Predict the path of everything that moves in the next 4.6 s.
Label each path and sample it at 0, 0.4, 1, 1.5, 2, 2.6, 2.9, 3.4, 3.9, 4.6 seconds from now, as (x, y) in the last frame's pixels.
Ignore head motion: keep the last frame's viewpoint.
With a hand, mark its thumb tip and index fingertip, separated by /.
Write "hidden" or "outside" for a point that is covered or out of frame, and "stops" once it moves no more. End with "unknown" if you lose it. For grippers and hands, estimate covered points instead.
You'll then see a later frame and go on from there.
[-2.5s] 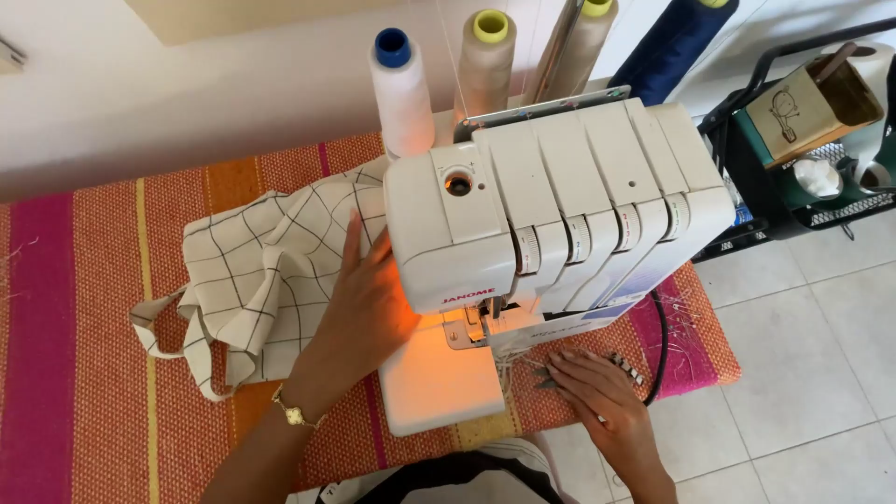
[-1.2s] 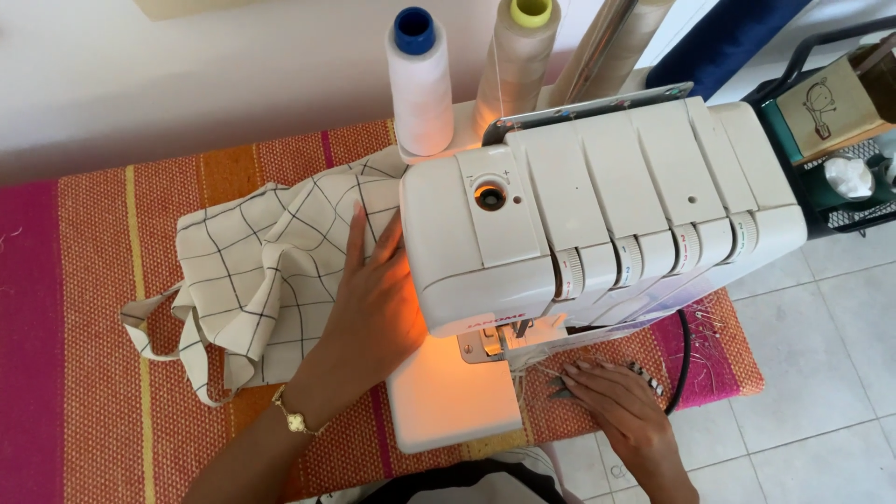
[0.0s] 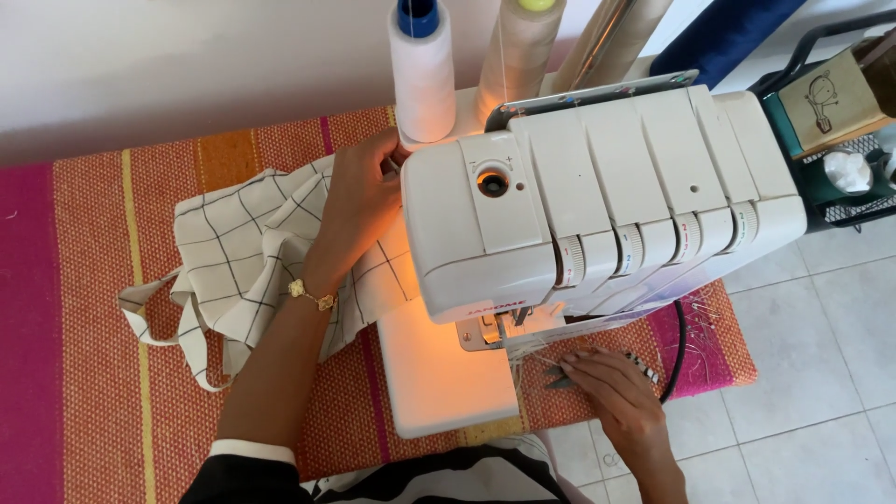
cream grid-checked fabric piece with straps: (287, 259) (281, 258) (273, 250) (266, 278) (250, 269) stops
thread snips: (574, 377) (574, 377) (574, 377) (603, 380) (490, 362) (433, 380) (433, 382) (434, 388) (429, 390) (438, 390)
left hand: (424, 174)/(402, 181) (407, 144)/(399, 156) (366, 110)/(359, 127) (230, 217)/(228, 220) (410, 375)/(392, 325) (374, 336)/(396, 342) (392, 350)/(407, 338) (381, 346)/(412, 339) (387, 349)/(407, 342) (389, 348)/(387, 341)
right hand: (583, 384)/(566, 369) (579, 389)/(570, 362) (579, 391)/(571, 365) (602, 382)/(595, 370) (468, 376)/(492, 358) (440, 349)/(417, 386) (436, 346)/(428, 391) (432, 350)/(434, 400) (429, 351)/(433, 403) (445, 353)/(434, 393)

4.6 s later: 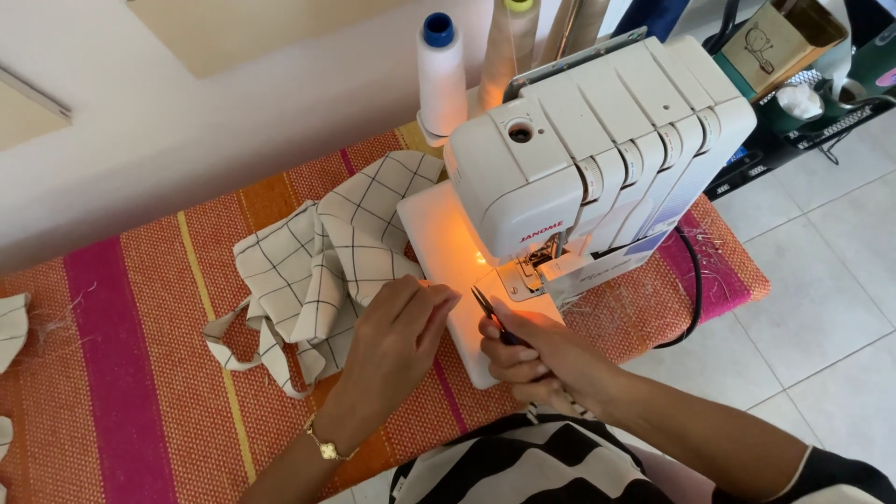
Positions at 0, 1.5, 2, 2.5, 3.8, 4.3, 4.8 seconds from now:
cream grid-checked fabric piece with straps: (329, 259) (330, 270) (334, 298) (258, 289) (349, 423) (432, 389) (426, 383)
thread snips: (500, 326) (585, 386) (608, 316) (625, 311) stops
left hand: (451, 301)/(449, 296) (359, 330)/(418, 335) (352, 308)/(350, 303) outside (416, 368)/(414, 352) (507, 321)/(485, 310) (528, 366)/(545, 360)
right hand: (496, 300)/(495, 336) (584, 393)/(573, 383) (609, 347)/(612, 326) (301, 421)/(272, 274) (530, 358)/(484, 271) (553, 362)/(568, 298) (563, 417)/(550, 367)

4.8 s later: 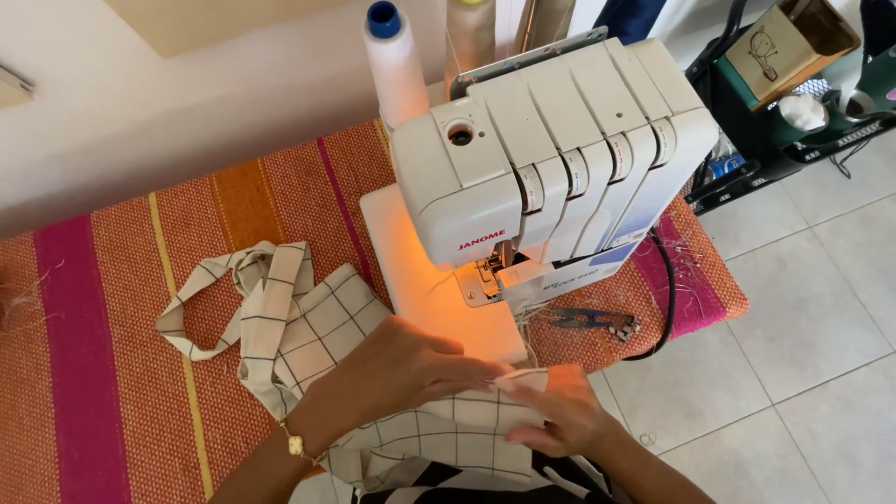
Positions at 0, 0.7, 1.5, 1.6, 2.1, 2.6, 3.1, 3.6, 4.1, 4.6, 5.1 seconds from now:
cream grid-checked fabric piece with straps: (371, 385) (404, 383) (401, 388) (401, 388) (400, 400) (394, 404) (392, 400) (404, 391) (409, 381) (409, 385) (417, 381)
thread snips: (594, 321) (594, 321) (594, 321) (594, 321) (561, 333) (538, 317) (557, 309) (598, 310) stops
left hand: (478, 374)/(496, 369) (452, 329)/(442, 312) (465, 348)/(473, 351) (457, 346)/(491, 352) (475, 345)/(506, 318) (480, 346)/(511, 318) (477, 345)/(508, 304) (468, 339)/(481, 290) (302, 255)/(305, 229) (371, 164)/(464, 167) (380, 164)/(456, 154)
right hand: (513, 427)/(504, 376) (524, 349)/(501, 322) (584, 339)/(581, 312) (593, 333)/(585, 310) (555, 342)/(553, 346) (520, 332)/(548, 344) (538, 331)/(585, 335) (556, 379)/(549, 356) (511, 392)/(492, 351) (513, 378)/(489, 352) (506, 370)/(484, 336)

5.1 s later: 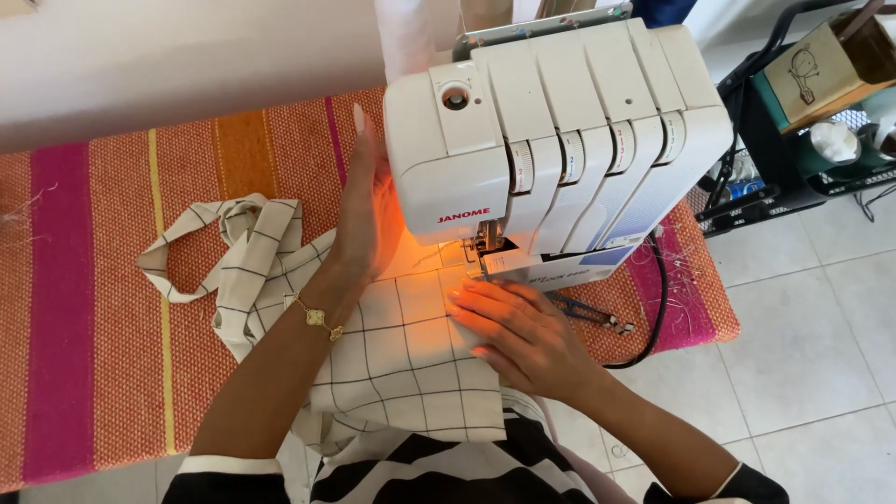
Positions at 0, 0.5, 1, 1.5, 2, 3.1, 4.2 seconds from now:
cream grid-checked fabric piece with straps: (378, 350) (378, 343) (369, 334) (351, 327) (350, 318) (353, 308) (351, 305)
left hand: (362, 117)/(448, 121) (356, 115)/(424, 132) (400, 243)/(418, 231) (457, 327)/(462, 282) (463, 333)/(466, 287) (463, 327)/(465, 274) (453, 310)/(459, 254)
right hand: (470, 353)/(454, 315) (481, 351)/(456, 309) (492, 387)/(468, 343) (497, 383)/(474, 344) (497, 378)/(475, 345) (503, 371)/(480, 334) (513, 378)/(483, 345)

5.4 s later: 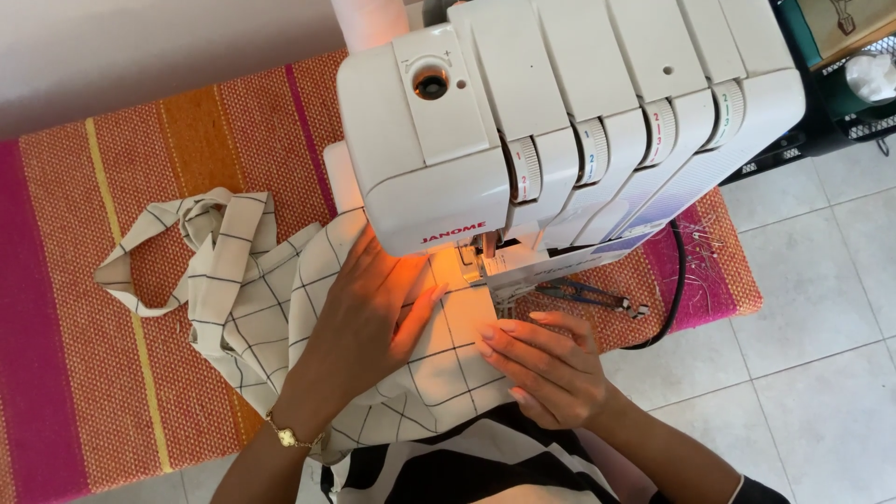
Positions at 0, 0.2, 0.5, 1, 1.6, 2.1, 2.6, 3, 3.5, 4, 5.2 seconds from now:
left hand: (438, 287)/(419, 289) (436, 282)/(406, 300) (438, 272)/(403, 291) (435, 255)/(410, 265) (411, 245)/(421, 228) (393, 238)/(403, 232) (382, 226)/(388, 229) (370, 216)/(387, 220) (380, 195)/(396, 179) (367, 182)/(371, 194) (381, 224)/(417, 213)

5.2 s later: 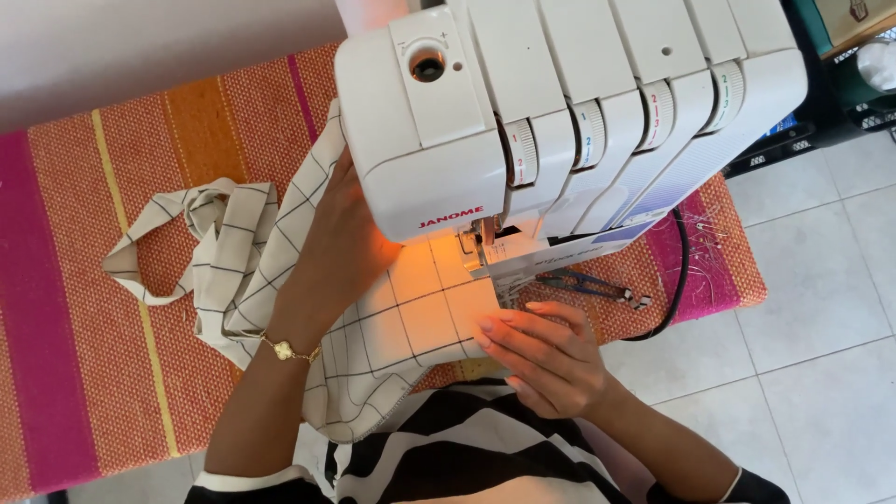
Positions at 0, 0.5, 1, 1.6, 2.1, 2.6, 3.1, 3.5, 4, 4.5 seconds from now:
cream grid-checked fabric piece with straps: (344, 301) (342, 297) (342, 290) (338, 284) (337, 281) (333, 278) (330, 275) (318, 263) (312, 256) (314, 251)
left hand: (381, 213)/(416, 201) (385, 194)/(416, 181) (379, 175)/(407, 168) (378, 153)/(405, 138) (372, 139)/(395, 137) (367, 134)/(355, 143) (362, 104)/(372, 99) (397, 219)/(419, 208) (373, 211)/(390, 218) (376, 186)/(411, 160)
right hand: (519, 381)/(484, 343) (517, 383)/(482, 344) (511, 382)/(481, 344) (509, 379)/(475, 342) (504, 378)/(474, 341) (503, 375)/(472, 339) (499, 369)/(469, 332) (498, 361)/(465, 335) (491, 363)/(469, 323) (482, 354)/(464, 308)

